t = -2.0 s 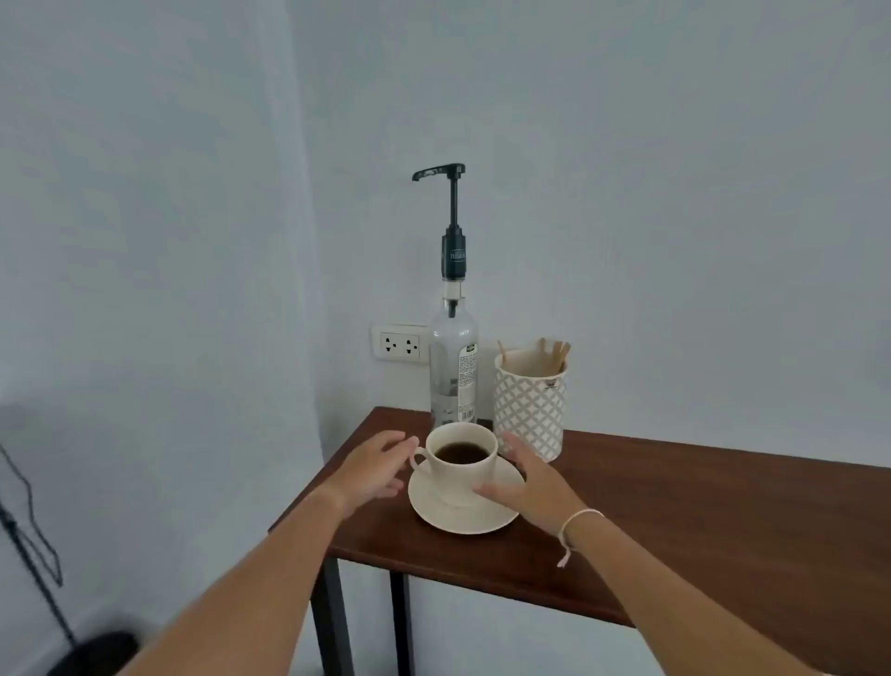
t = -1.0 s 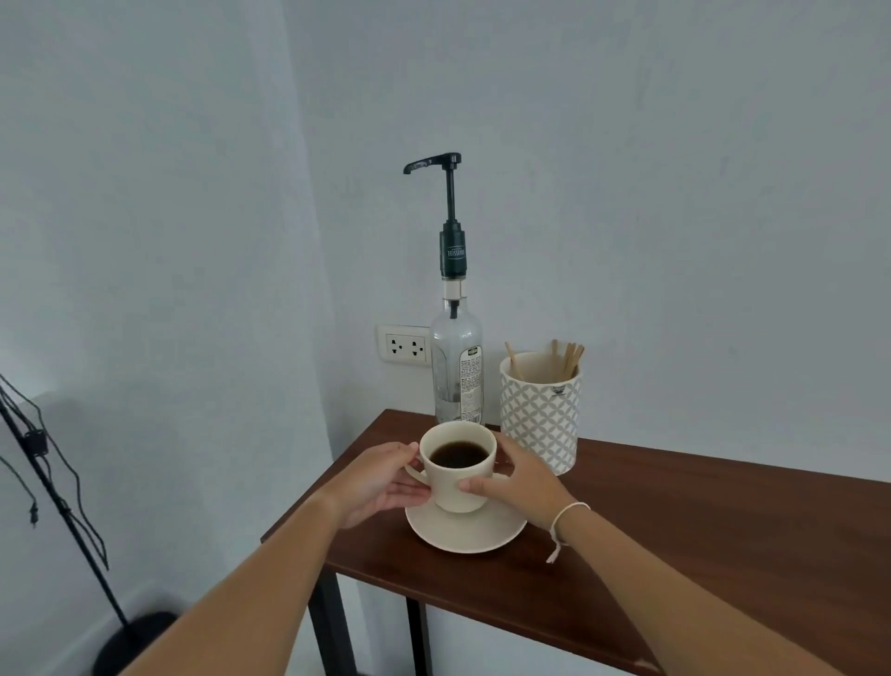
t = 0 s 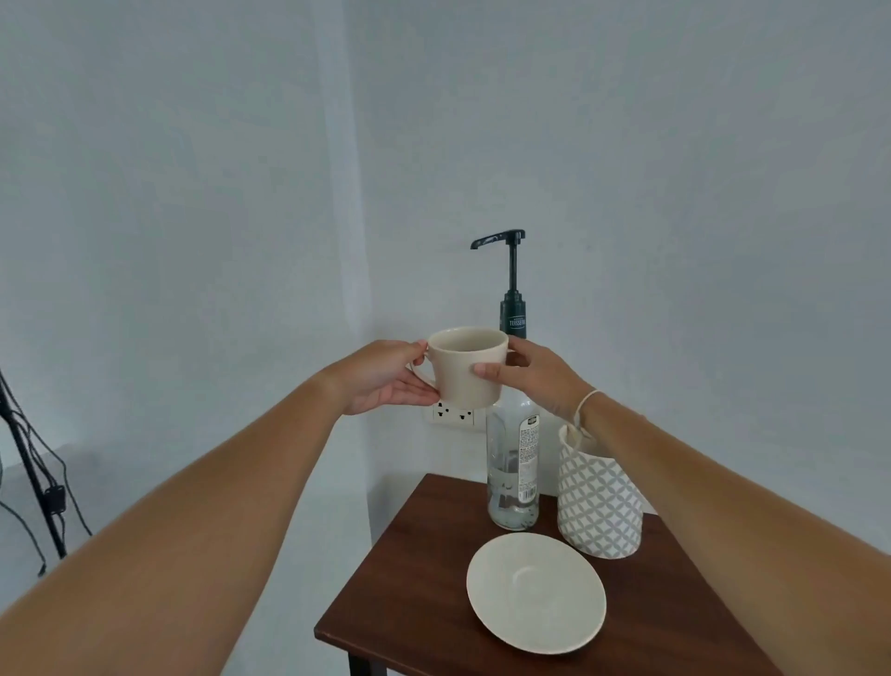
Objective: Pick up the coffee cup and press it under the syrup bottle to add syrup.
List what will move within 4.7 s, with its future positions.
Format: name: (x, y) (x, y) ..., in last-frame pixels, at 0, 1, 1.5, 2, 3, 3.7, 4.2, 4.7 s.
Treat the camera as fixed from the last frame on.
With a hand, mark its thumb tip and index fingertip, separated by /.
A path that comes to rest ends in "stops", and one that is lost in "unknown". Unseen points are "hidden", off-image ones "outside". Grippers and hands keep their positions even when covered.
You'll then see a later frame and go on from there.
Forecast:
cream coffee cup: (466, 368) (467, 288) (464, 286) (465, 286) (465, 298) stops
left hand: (429, 344)/(425, 365) (432, 271)/(424, 283) (430, 272)/(423, 281) (431, 274)/(424, 284) stops
right hand: (472, 369)/(473, 343) (507, 230)/(501, 249) (504, 231)/(500, 249) (507, 230)/(501, 250) (507, 244)/(510, 263) (507, 235)/(501, 258) stops

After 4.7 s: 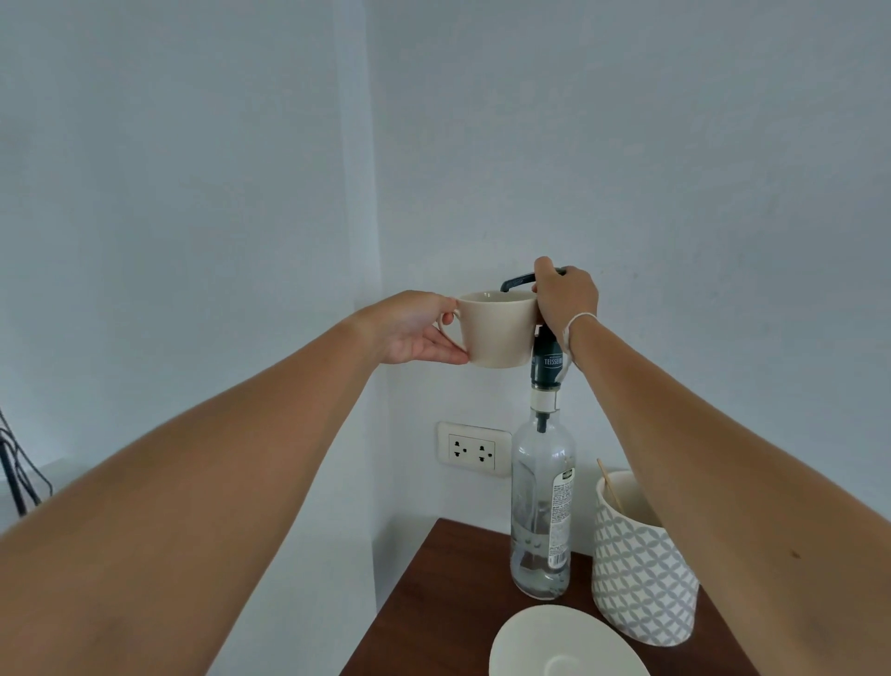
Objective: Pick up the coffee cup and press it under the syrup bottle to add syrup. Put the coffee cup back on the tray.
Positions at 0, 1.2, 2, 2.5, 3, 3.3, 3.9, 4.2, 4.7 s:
cream coffee cup: (497, 329) (497, 336) (497, 328) (499, 351) (516, 437) (531, 503) (560, 622) (561, 641) (563, 641)
dark green syrup pump head: (532, 277) (530, 290) (535, 263) stops
left hand: (454, 310)/(447, 323) (455, 318)/(448, 331) (453, 312)/(445, 323) (455, 333)/(447, 346) (474, 416)/(466, 432) (489, 482)/(485, 503) (509, 594)/(511, 619) (514, 614)/(518, 638) (514, 612)/(511, 639)
right hand: (543, 264)/(535, 286) (542, 281)/(554, 297) (537, 243)/(536, 280) (546, 329)/(543, 325) (542, 447)/(540, 421) (559, 523)/(564, 487) (584, 665)/(596, 611) outside/(597, 631) outside/(598, 633)

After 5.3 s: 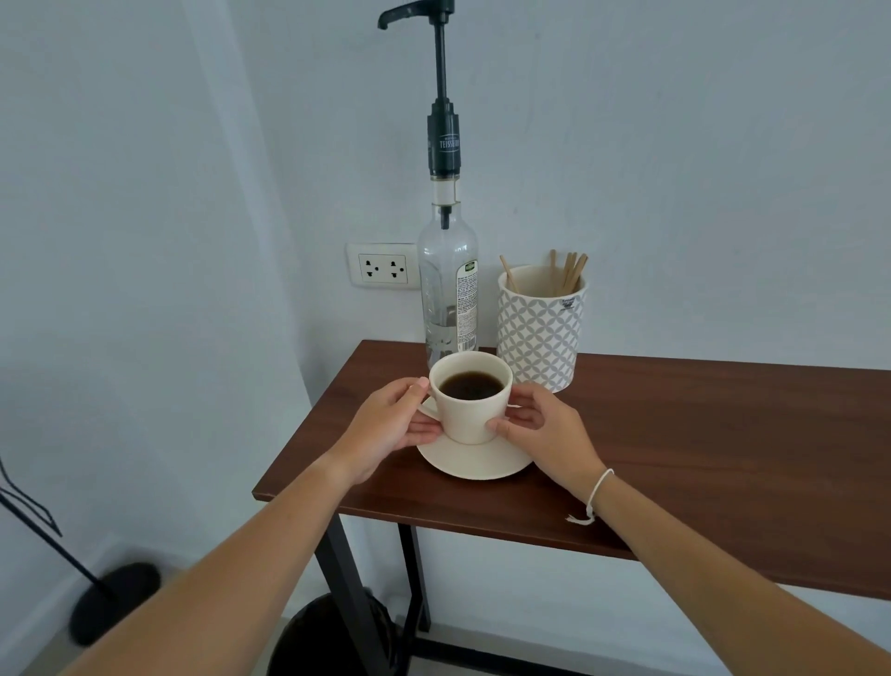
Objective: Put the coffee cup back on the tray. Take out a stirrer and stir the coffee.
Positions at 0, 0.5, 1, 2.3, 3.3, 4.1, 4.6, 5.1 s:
wooden stirrer: (508, 273) (508, 273) (508, 273) (494, 204) (485, 333) (457, 331) (480, 329) (488, 335)
left hand: (426, 382)/(438, 386) (426, 382)/(438, 382) (429, 386)/(440, 398) (430, 389)/(443, 401) stops
right hand: (489, 421)/(500, 388) (504, 405)/(509, 380) (525, 251)/(515, 254) (520, 102)/(511, 132) (469, 273)/(473, 291) (458, 271)/(454, 292) (478, 265)/(474, 286) (480, 262)/(475, 283)

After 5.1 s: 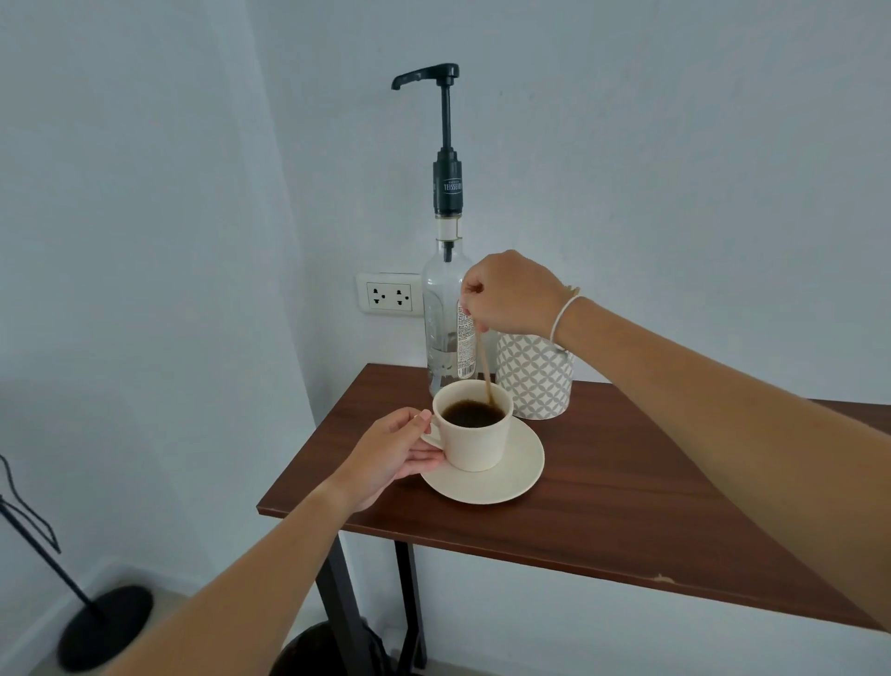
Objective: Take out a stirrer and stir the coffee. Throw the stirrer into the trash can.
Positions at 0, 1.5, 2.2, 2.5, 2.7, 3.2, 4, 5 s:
wooden stirrer: (484, 362) (446, 369) (452, 380) (483, 378) (447, 371) (474, 376) (499, 396) (258, 403)
left hand: (432, 418)/(444, 427) (430, 419)/(443, 427) (429, 418)/(442, 430) (429, 419)/(441, 430) (431, 418)/(442, 428) (432, 417)/(441, 432) (414, 413)/(427, 415) (179, 369)/(196, 331)
right hand: (477, 295)/(473, 314) (456, 311)/(445, 329) (457, 324)/(449, 345) (481, 319)/(477, 340) (461, 311)/(449, 330) (496, 315)/(486, 332) (586, 351)/(566, 359) (322, 377)/(301, 380)

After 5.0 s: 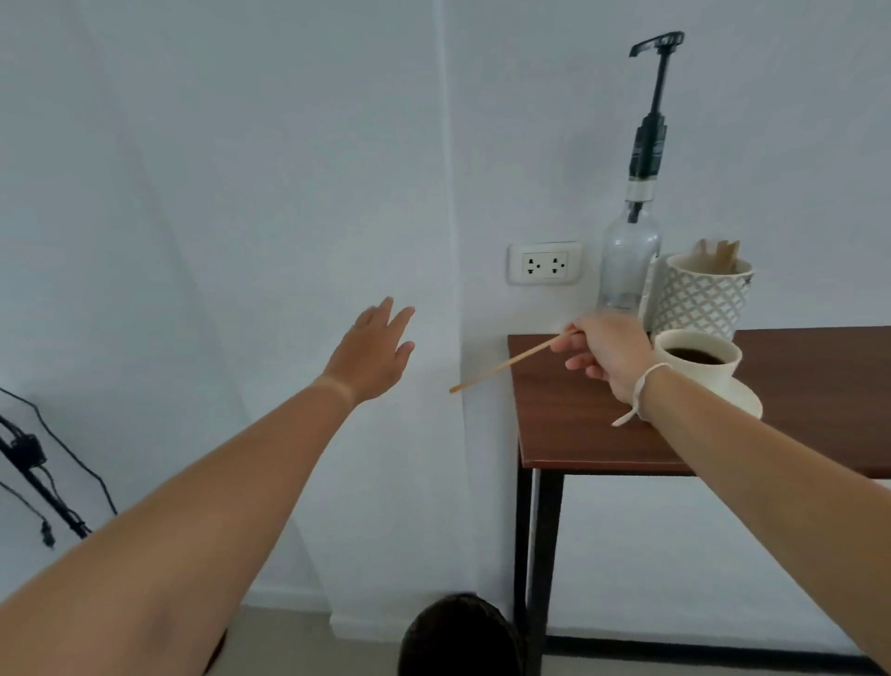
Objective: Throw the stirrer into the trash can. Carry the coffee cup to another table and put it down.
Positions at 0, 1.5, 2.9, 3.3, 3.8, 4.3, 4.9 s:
cream saucer: (731, 400) (731, 400) (731, 400) (731, 400) (731, 400) (731, 400) (687, 404)
wooden stirrer: (511, 361) (421, 530) hidden hidden hidden hidden hidden
left hand: (408, 341)/(406, 305) (381, 342)/(421, 333) (373, 341)/(415, 332) (390, 345)/(413, 332) (492, 346)/(482, 335) (637, 350)/(626, 363) (660, 360)/(665, 380)
right hand: (578, 330)/(567, 333) (435, 482)/(436, 499) (424, 411)/(426, 420) (512, 329)/(511, 339) (720, 311)/(711, 328) (755, 378)/(743, 381) (722, 387)/(721, 395)

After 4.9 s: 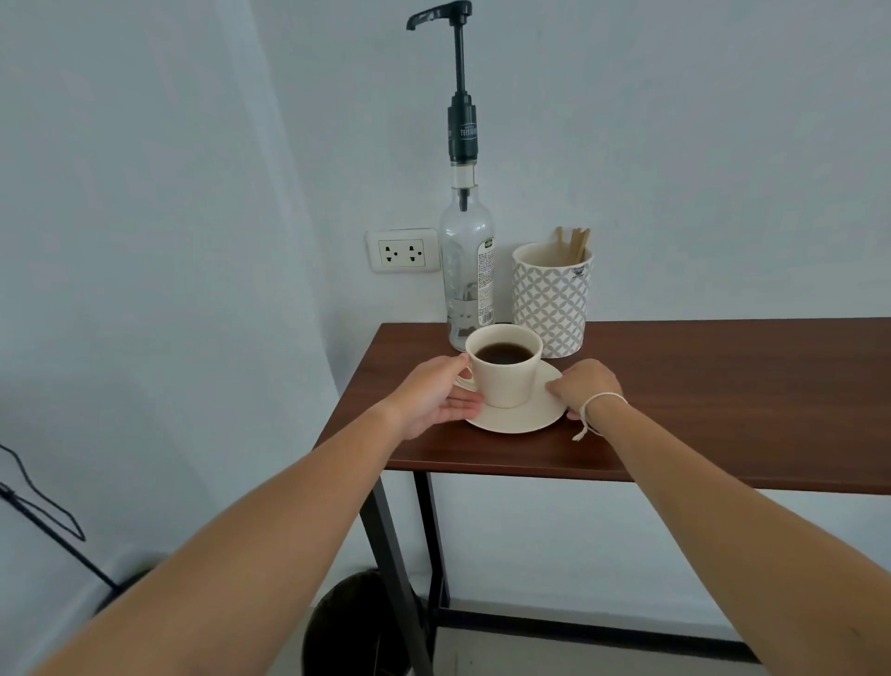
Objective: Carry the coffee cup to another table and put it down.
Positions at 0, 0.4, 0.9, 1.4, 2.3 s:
cream coffee cup: (504, 365) (500, 370) (498, 374) (484, 370) (73, 541)
cream saucer: (512, 400) (508, 405) (507, 406) (494, 404) (120, 569)
left hand: (468, 356)/(472, 377) (466, 366)/(470, 385) (464, 371)/(467, 390) (448, 369)/(450, 387) outside
right hand: (550, 383)/(555, 390) (554, 389)/(554, 397) (572, 400)/(558, 392) (554, 402)/(542, 393) (208, 542)/(172, 538)

